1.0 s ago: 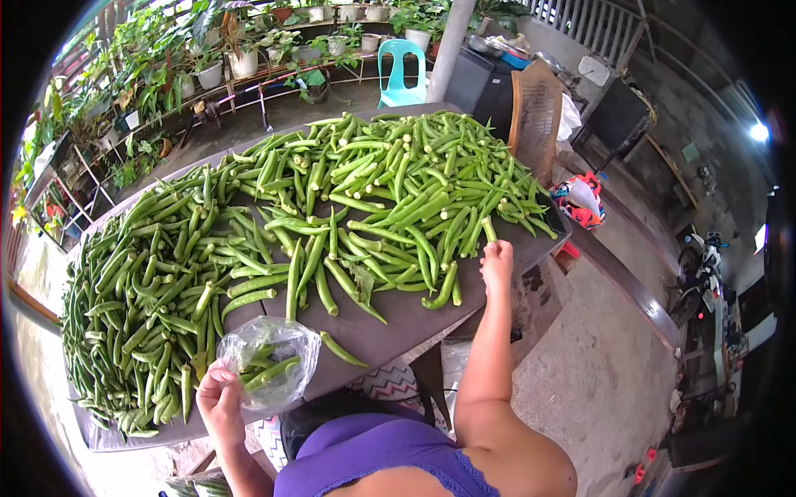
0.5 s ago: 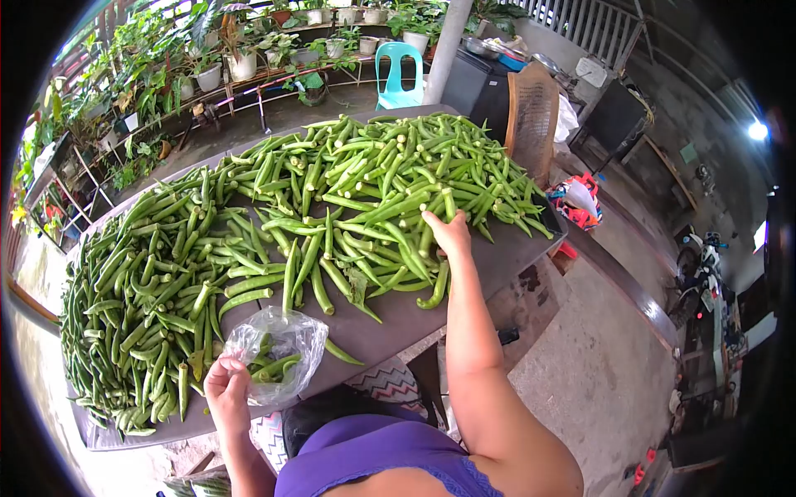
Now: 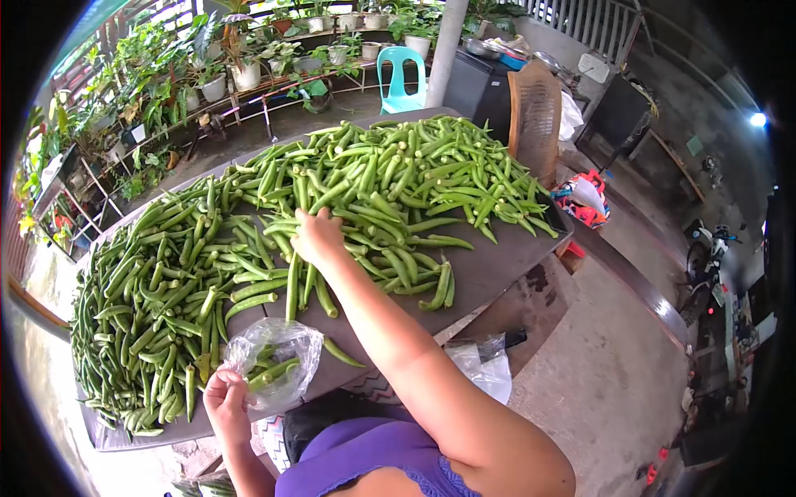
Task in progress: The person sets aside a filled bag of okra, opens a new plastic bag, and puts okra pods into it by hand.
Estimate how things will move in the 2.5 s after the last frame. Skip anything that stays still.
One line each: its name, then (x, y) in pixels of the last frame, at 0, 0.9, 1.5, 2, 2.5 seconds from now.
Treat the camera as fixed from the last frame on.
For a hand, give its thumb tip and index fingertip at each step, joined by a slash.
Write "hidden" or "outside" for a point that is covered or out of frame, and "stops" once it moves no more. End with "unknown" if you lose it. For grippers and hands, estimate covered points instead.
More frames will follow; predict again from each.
clear plastic bag with okra: (274, 364) (268, 362) (237, 370) (231, 394) (233, 393)
bunch of light green okra pods: (358, 226) (320, 233) (299, 257) (292, 247) (309, 230)
single curved okra pod: (342, 354) (342, 354) (298, 363) hidden hidden
left hand: (238, 379)/(236, 380) (232, 375)/(229, 375) (199, 380)/(204, 363) (198, 412)/(199, 391) (202, 413)/(201, 389)
right hand: (299, 241)/(303, 216) (291, 266)/(317, 230) (310, 386)/(312, 317) (307, 278)/(286, 240) (316, 213)/(319, 175)

